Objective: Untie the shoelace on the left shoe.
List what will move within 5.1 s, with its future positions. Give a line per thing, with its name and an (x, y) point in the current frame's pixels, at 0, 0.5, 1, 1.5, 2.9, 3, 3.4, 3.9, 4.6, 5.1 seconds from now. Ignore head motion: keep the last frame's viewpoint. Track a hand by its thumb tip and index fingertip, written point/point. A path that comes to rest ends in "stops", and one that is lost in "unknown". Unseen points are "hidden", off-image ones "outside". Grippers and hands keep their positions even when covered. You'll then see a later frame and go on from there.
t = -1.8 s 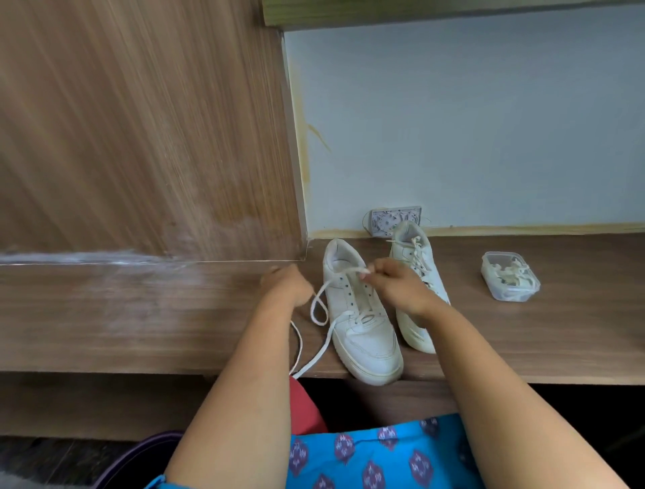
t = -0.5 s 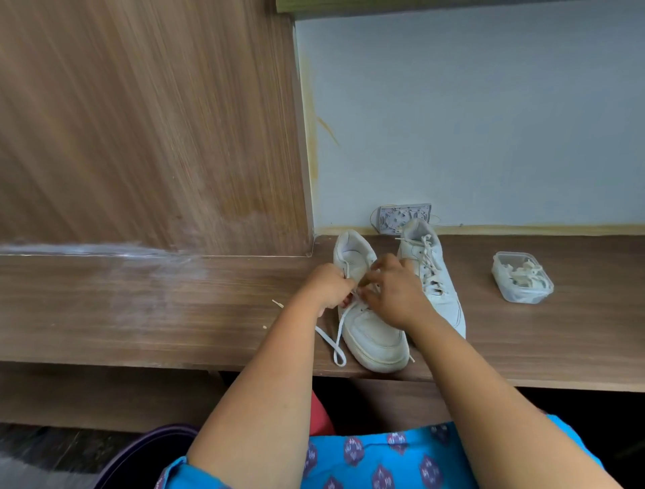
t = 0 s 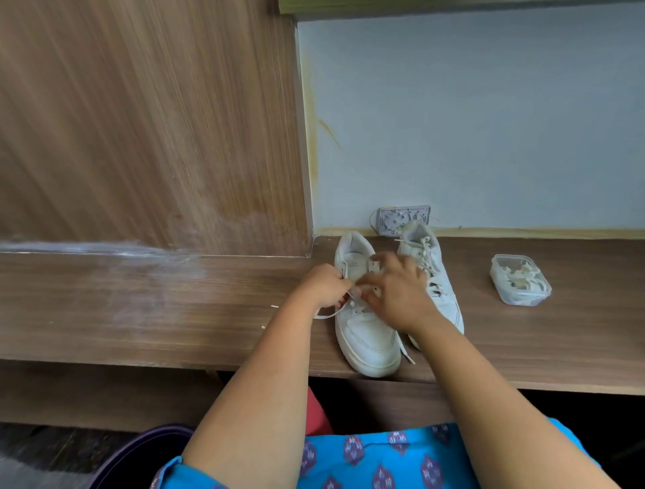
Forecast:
white shoelace: (353, 305) (353, 306) (383, 307) (342, 306) (350, 290) (340, 296) (362, 301) (367, 303) (364, 311) (354, 327)
left hand: (348, 283)/(348, 294) (349, 282)/(351, 292) (397, 285)/(401, 260) (315, 283)/(282, 266) (335, 255)/(336, 259) (318, 261)/(325, 275) (369, 275)/(373, 282) (380, 295)/(375, 293) (358, 273)/(343, 292) (365, 325)/(338, 330)
right hand: (358, 285)/(354, 279) (357, 289)/(357, 275) (363, 244)/(357, 244) (372, 276)/(364, 277) (387, 283)/(387, 276) (386, 283)/(385, 275) (388, 281)/(388, 274) (388, 280)/(386, 273) (387, 316)/(389, 322) (402, 299)/(393, 297)

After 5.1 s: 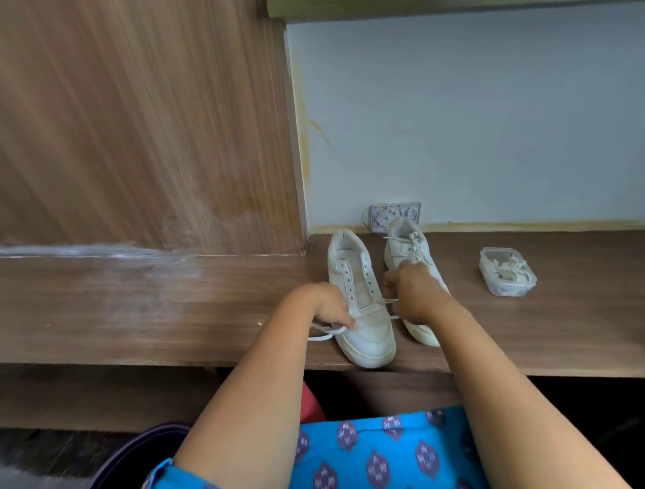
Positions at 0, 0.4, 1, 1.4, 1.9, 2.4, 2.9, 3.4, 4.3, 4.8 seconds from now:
white shoelace: (348, 321) (346, 319) (342, 310) (350, 301) (334, 322) (356, 299) (355, 306) (350, 301) (346, 305) (374, 294)
left hand: (358, 318)/(332, 324) (357, 287)/(337, 298) (349, 281)/(341, 297) (342, 269)/(335, 276) (343, 309)/(318, 320) (340, 282)/(335, 290) (342, 281)/(339, 288) (344, 279)/(339, 290) (341, 281)/(344, 289) (357, 295)/(351, 277)
right hand: (393, 292)/(385, 291) (359, 301)/(358, 299) (354, 291)/(355, 288) (364, 284)/(361, 293) (352, 293)/(354, 296) (391, 255)/(389, 258) (393, 247)/(383, 253) (364, 250)/(360, 258) (352, 296)/(353, 293) (376, 249)/(370, 257)

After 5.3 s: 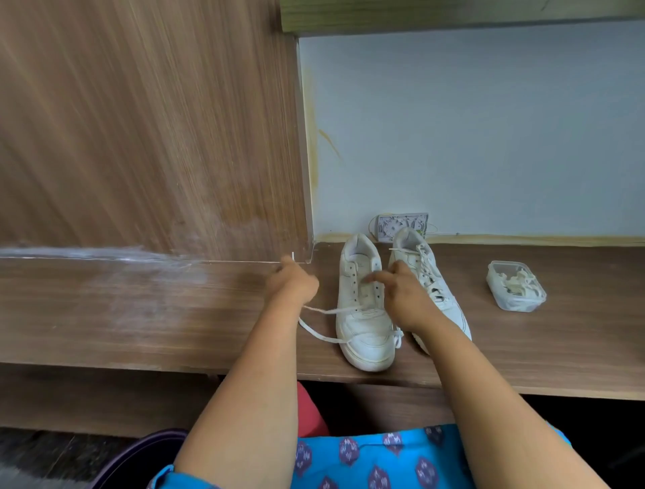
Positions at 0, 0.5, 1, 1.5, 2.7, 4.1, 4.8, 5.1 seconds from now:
white shoelace: (328, 315) (347, 317) (354, 307) (355, 315) (342, 277) (363, 306) (345, 288) (354, 308)
left hand: (307, 277)/(292, 264) (375, 297)/(373, 296) (352, 270)/(355, 269) (371, 295)/(372, 302) (309, 252)/(314, 253) (373, 309)/(371, 301) (342, 268)/(349, 264) (374, 307)/(373, 300)
right hand: (391, 288)/(365, 281) (403, 292)/(377, 292) (406, 293)/(380, 292) (394, 309)/(386, 290) (381, 284)/(382, 265) (387, 285)/(376, 278) (388, 284)/(377, 278) (394, 284)/(377, 278)

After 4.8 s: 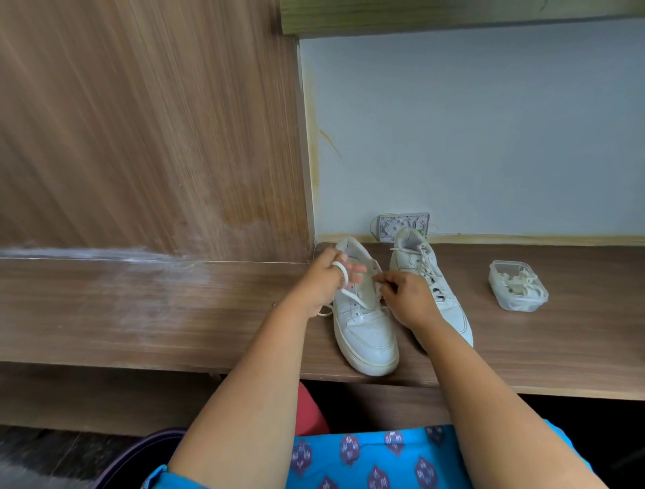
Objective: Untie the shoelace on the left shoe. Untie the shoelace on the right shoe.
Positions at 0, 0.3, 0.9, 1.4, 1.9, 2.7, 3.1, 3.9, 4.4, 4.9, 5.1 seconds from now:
white sneaker: (364, 311) (365, 314) (368, 315) (360, 315) (362, 300) (362, 300) (359, 312) (391, 289) stops
white sneaker: (434, 290) (434, 290) (434, 290) (434, 290) (434, 290) (434, 290) (413, 298) (430, 309) (425, 309) stops
white shoelace: (346, 287) (354, 307) (320, 301) (336, 287) (296, 301) (254, 313) (242, 316) stops
white shoelace: (427, 270) (427, 270) (427, 270) (427, 270) (427, 270) (427, 270) (427, 270) (432, 273) (426, 276) (419, 277) (416, 289)
left hand: (343, 267)/(349, 264) (374, 307)/(374, 300) (361, 305)/(365, 297) (347, 276)/(356, 267) (288, 295)/(297, 278) (247, 309)/(230, 287) (357, 265)/(321, 230) (436, 273)/(420, 278) (408, 253)/(412, 258) (371, 295)/(360, 304) (402, 269)/(393, 263)
right hand: (388, 283)/(377, 278) (394, 283)/(377, 277) (393, 284)/(378, 276) (363, 282)/(355, 258) (289, 315)/(307, 275) (256, 299)/(257, 282) (396, 264)/(404, 255) (409, 335)/(443, 283) (401, 337)/(445, 288) (406, 334)/(440, 301) (437, 288)/(440, 286)

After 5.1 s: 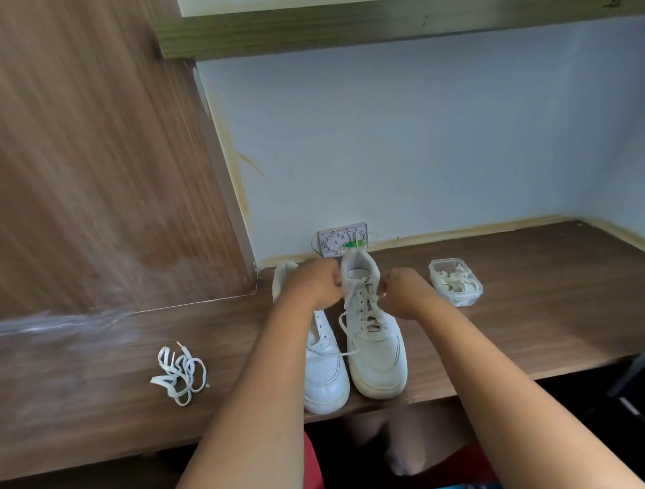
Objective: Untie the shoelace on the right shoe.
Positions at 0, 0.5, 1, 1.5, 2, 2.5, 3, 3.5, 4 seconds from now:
white shoelace: (360, 308) (353, 303) (363, 302) (363, 291) (369, 309) (365, 310) (363, 309) (364, 305) (368, 306)
left hand: (343, 289)/(334, 283) (323, 239)/(325, 267) (365, 283)/(364, 279) (310, 237)/(316, 252) (360, 266)/(333, 256) (345, 290)/(345, 291) (348, 283)/(347, 290) (352, 285)/(349, 287) (355, 283)/(351, 288)
right hand: (381, 301)/(384, 298) (369, 287)/(364, 283) (378, 281)/(373, 284) (436, 230)/(417, 272) (374, 283)/(367, 272) (379, 284)/(373, 283) (393, 274)/(375, 268) (379, 269)/(367, 275) (376, 269)/(367, 274)

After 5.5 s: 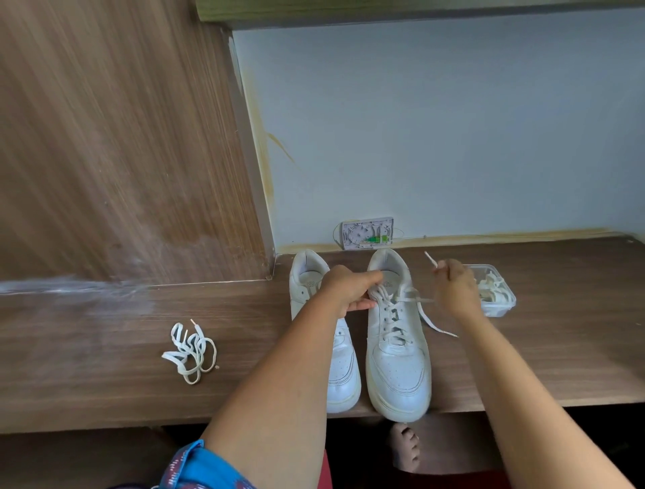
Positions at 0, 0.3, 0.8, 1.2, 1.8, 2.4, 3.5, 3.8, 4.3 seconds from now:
left hand: (380, 280)/(373, 285) (391, 277)/(392, 279) (393, 267)/(397, 281) (403, 274)/(401, 287) (402, 277)/(402, 286) (398, 284)/(399, 288) (385, 280)/(379, 296) (389, 298)/(382, 302) (396, 301)/(395, 302)
right hand: (438, 267)/(425, 275) (415, 280)/(402, 277) (424, 292)/(403, 285) (428, 290)/(405, 281) (429, 290)/(408, 282) (429, 294)/(407, 284) (443, 265)/(442, 266) (450, 298)/(421, 292) (413, 293)/(397, 285)

